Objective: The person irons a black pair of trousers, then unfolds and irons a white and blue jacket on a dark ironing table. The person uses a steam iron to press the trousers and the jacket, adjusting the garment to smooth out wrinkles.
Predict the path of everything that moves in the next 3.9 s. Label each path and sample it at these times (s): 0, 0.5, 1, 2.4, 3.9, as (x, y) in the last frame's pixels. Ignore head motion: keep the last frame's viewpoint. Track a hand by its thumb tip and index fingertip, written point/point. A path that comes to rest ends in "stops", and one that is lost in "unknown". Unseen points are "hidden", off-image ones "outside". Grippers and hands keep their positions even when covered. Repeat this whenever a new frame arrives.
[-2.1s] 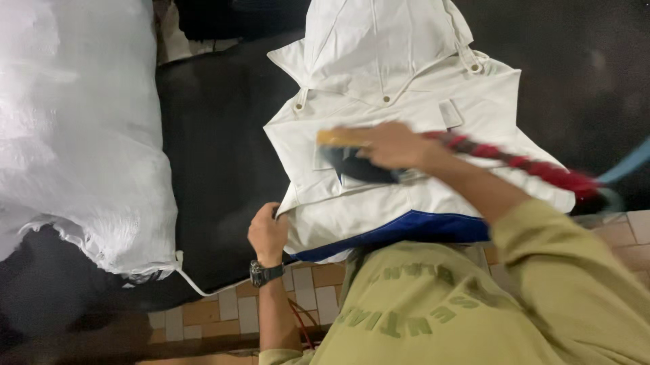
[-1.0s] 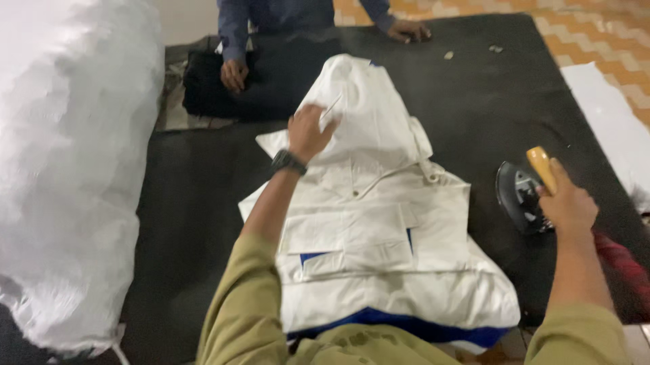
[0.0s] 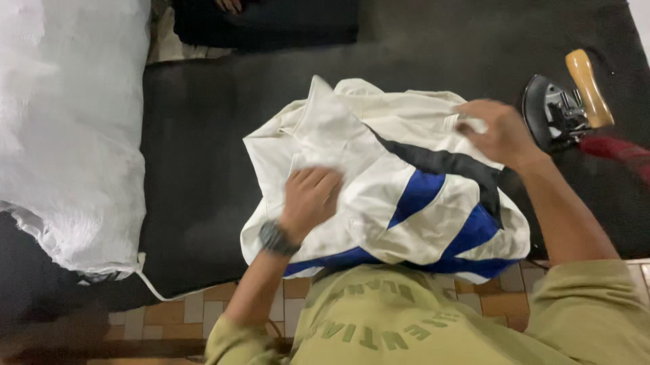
left hand: (336, 182)/(337, 182) (355, 154)/(356, 153) (267, 140)/(263, 142) (236, 132)/(222, 133) (374, 233)/(373, 182)
right hand: (457, 128)/(458, 109) (479, 220)/(481, 186) (478, 120)/(491, 115) (495, 99)/(516, 88) (387, 238)/(375, 182)

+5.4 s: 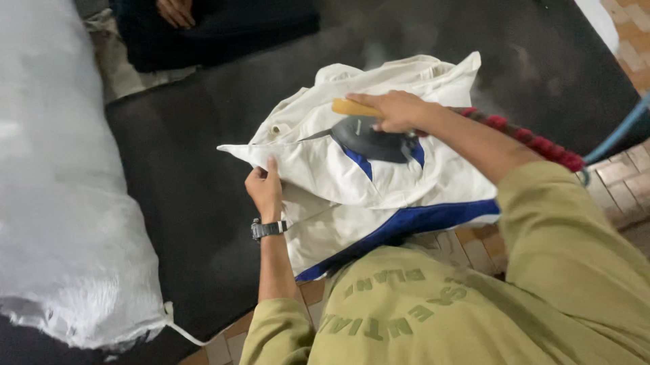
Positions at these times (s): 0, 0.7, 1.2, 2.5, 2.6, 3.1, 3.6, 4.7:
steam iron with wooden handle: (373, 132) (437, 112) (383, 86) (406, 137) (406, 138) (405, 137) (393, 82) (380, 97)
left hand: (270, 156)/(274, 170) (272, 167)/(256, 164) (269, 168)/(258, 168) (350, 75)/(340, 76) (356, 72)/(348, 75) (338, 70)/(326, 75) (325, 72)/(320, 76) (342, 53)/(328, 57)
right hand: (379, 129)/(350, 96) (446, 108)/(438, 69) (390, 76)/(385, 54) (420, 133)/(410, 113) (421, 134)/(412, 113) (418, 132)/(409, 107) (399, 72)/(390, 40) (391, 87)/(393, 71)

